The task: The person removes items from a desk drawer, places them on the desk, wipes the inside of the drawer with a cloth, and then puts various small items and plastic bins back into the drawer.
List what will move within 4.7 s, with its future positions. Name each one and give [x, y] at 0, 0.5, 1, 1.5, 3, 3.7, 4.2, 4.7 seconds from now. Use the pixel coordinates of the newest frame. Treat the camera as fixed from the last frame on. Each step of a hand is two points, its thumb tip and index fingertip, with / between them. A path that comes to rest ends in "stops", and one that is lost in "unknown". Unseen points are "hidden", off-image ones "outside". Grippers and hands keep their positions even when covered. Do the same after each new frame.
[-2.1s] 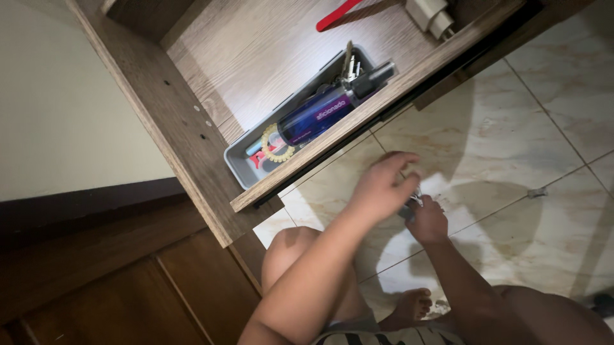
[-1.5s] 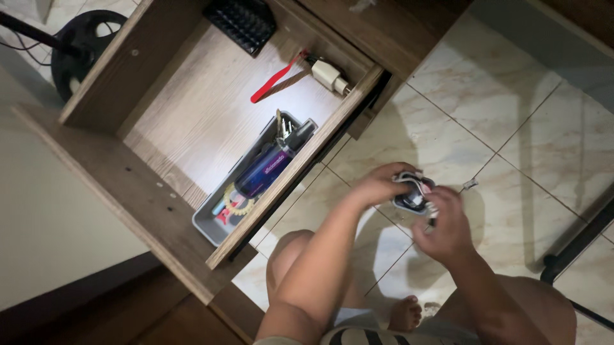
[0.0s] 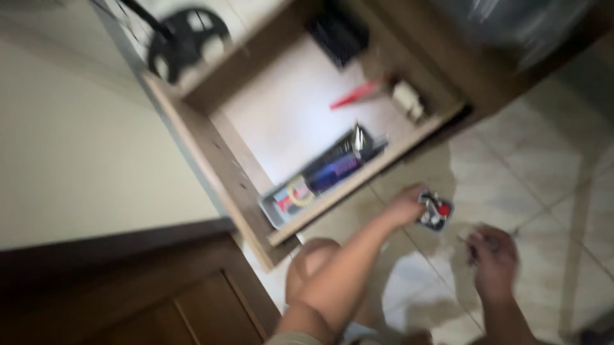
small gray bin of cables: [434, 211] [449, 260] outside outside hidden hidden outside outside
long gray plastic tray: [321, 177] [321, 177] [321, 177] [321, 177] [331, 163] [326, 154] [383, 146] outside
left hand: [423, 207]/[431, 197] [450, 275]/[470, 237] unknown
right hand: [470, 235]/[474, 231] [498, 330]/[499, 276] unknown

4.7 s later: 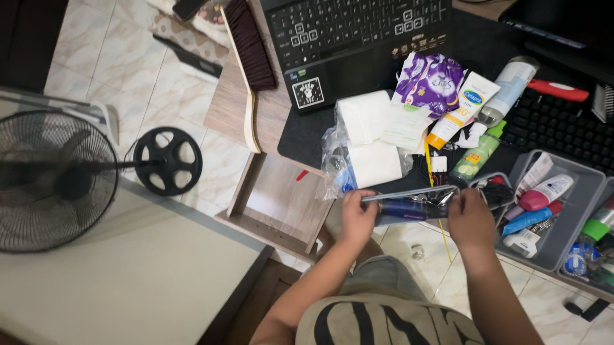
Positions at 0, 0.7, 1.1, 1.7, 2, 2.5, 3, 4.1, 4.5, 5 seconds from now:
long gray plastic tray: [411, 205] [378, 210] [416, 201] [427, 199] [413, 192] stops
black textured wallet: [277, 148] [277, 148] [277, 148] [277, 148] [277, 148] [277, 148] [265, 164] [274, 157] [297, 203] [426, 210]
white charger plug: hidden hidden hidden hidden hidden hidden hidden [312, 206] [360, 202] [439, 195]
red-handled tool: [302, 175] [302, 175] [302, 175] [302, 175] [302, 175] [302, 175] hidden [319, 179] [319, 197] hidden
left hand: [375, 201]/[371, 196] [337, 198]/[334, 192] [379, 199]/[370, 193] [369, 225]/[357, 209] [293, 226]/[274, 215] [264, 193]/[263, 178] [271, 174]/[275, 164] [279, 170]/[281, 163] [289, 212]/[289, 201] [315, 240]/[321, 220]
right hand: [455, 195]/[462, 195] [424, 209]/[429, 213] [465, 211]/[471, 206] [452, 230]/[475, 208] [372, 244]/[371, 225] [300, 186]/[298, 174] [308, 196]/[309, 178] [312, 194]/[311, 197] [305, 199]/[293, 208] [435, 213]/[437, 210]

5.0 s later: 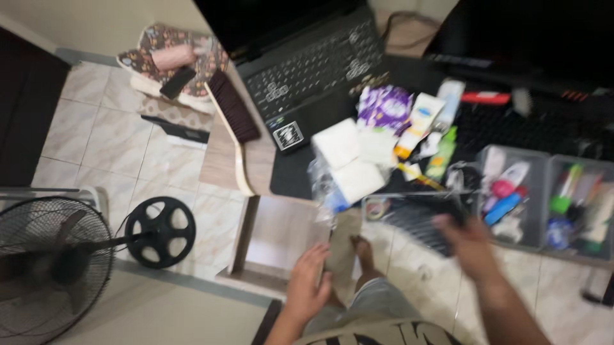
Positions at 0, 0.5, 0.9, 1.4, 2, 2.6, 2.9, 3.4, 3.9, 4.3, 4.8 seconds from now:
black textured wallet: [430, 220] [507, 157] [493, 152] [517, 159] stops
white charger plug: [437, 204] [568, 159] [569, 164] [569, 164] [569, 164] [569, 164] [569, 164] [569, 164] [569, 164] [569, 164] hidden
flattened toilet paper roll: hidden hidden hidden hidden [426, 133] [340, 264] [330, 259] [313, 282] [298, 265] [332, 140] hidden
piece of white tissue: hidden hidden hidden hidden hidden hidden hidden [384, 229] [374, 250] [469, 226] [377, 240]
left hand: [326, 279]/[328, 255] [321, 304]/[307, 288] [324, 339]/[301, 333] [336, 343]/[318, 334] outside/[316, 340] [338, 273]/[336, 244] [310, 281]/[312, 244] [308, 286]/[309, 248] [300, 262]/[304, 242] [329, 161]/[319, 142] [350, 203]/[340, 189]
right hand: [440, 221]/[441, 219] [514, 176]/[521, 160] [486, 168]/[491, 139] [395, 164]/[393, 151] [438, 136]/[436, 122] [368, 275]/[360, 240] [359, 242]/[353, 223] [384, 223]/[378, 207] [378, 250]/[378, 245] [463, 228]/[463, 214] [382, 251]/[379, 232]

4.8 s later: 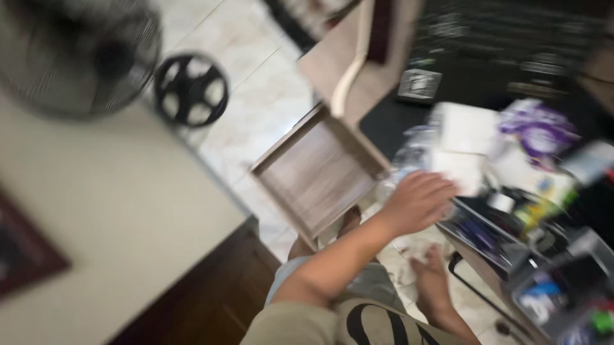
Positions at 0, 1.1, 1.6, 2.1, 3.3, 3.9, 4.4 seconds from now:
piece of white tissue: [414, 251] [300, 153] [306, 166] [282, 198] [354, 176] [324, 139] [281, 176]
left hand: [441, 207]/[450, 190] [282, 206]/[259, 192] [278, 197]/[267, 193] [274, 199]/[265, 194] [282, 202]/[264, 195] [280, 200]/[262, 194] [277, 200]/[262, 193]
right hand: [413, 263]/[419, 247] [289, 171]/[290, 153] [281, 165]/[294, 154] [278, 192]/[277, 193] [333, 193]/[353, 186] [306, 149]/[323, 136] [279, 191]/[272, 179]

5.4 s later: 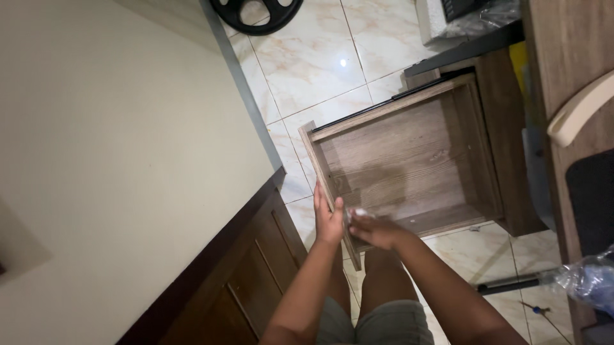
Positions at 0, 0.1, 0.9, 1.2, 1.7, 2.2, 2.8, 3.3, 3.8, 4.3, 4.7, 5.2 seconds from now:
piece of white tissue: [356, 215] [376, 223] [347, 216] [341, 205] [329, 182] [522, 303] outside outside stops
left hand: [341, 198]/[322, 179] [341, 197]/[322, 179] [325, 201]/[317, 182] [327, 201]/[318, 181] [333, 201]/[324, 181] [528, 332]/[547, 305] outside outside outside outside outside outside
right hand: [352, 231]/[350, 214] [356, 238]/[357, 225] [344, 219]/[337, 215] [331, 158]/[319, 163] [335, 185]/[336, 168] [536, 322]/[533, 299] outside outside outside outside outside outside

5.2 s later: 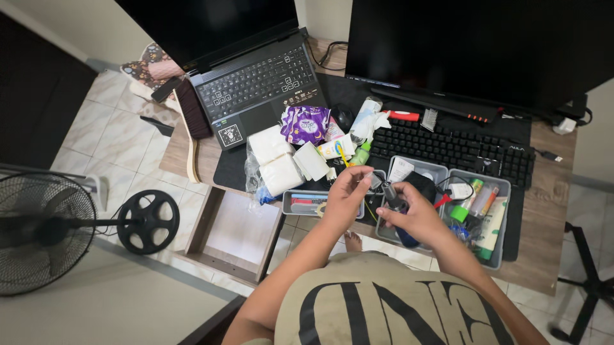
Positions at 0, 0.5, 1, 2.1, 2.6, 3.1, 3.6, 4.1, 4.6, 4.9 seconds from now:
long gray plastic tray: [321, 203] [321, 203] [321, 203] [321, 203] [321, 203] [321, 203] [324, 196] [314, 189] stops
blue perfume bottle: [401, 220] [463, 246] [547, 227] [537, 217] stops
bunch of keys: [352, 199] [352, 199] [352, 199] [352, 199] [352, 199] [352, 199] [353, 202] [386, 195] [390, 200] [402, 201]
beige spiral hair tie: [321, 207] [321, 207] [321, 207] [321, 207] hidden hidden hidden hidden [335, 198] [318, 195]
gray nail file: hidden hidden hidden hidden hidden hidden hidden [335, 208] [335, 195] [315, 194]
clear bottle cap: [367, 178] [412, 216] [410, 218] hidden hidden [506, 237] [506, 237] [506, 237] [506, 237] hidden
left hand: [368, 181]/[369, 172] [413, 220]/[406, 215] [416, 223]/[411, 214] [407, 243]/[408, 230] [337, 214]/[332, 203] [329, 212]/[324, 204] [330, 217]/[325, 204] [331, 218]/[326, 204] [329, 202]/[327, 193] [313, 193]/[314, 188]
right hand: [379, 212]/[384, 194] [454, 227]/[452, 218] [526, 229]/[555, 219] [507, 268]/[510, 261] [512, 244]/[525, 234] [448, 241]/[451, 225] [363, 208]/[362, 202] [404, 201]/[399, 201] [408, 203]/[401, 202] [421, 204]/[413, 202]

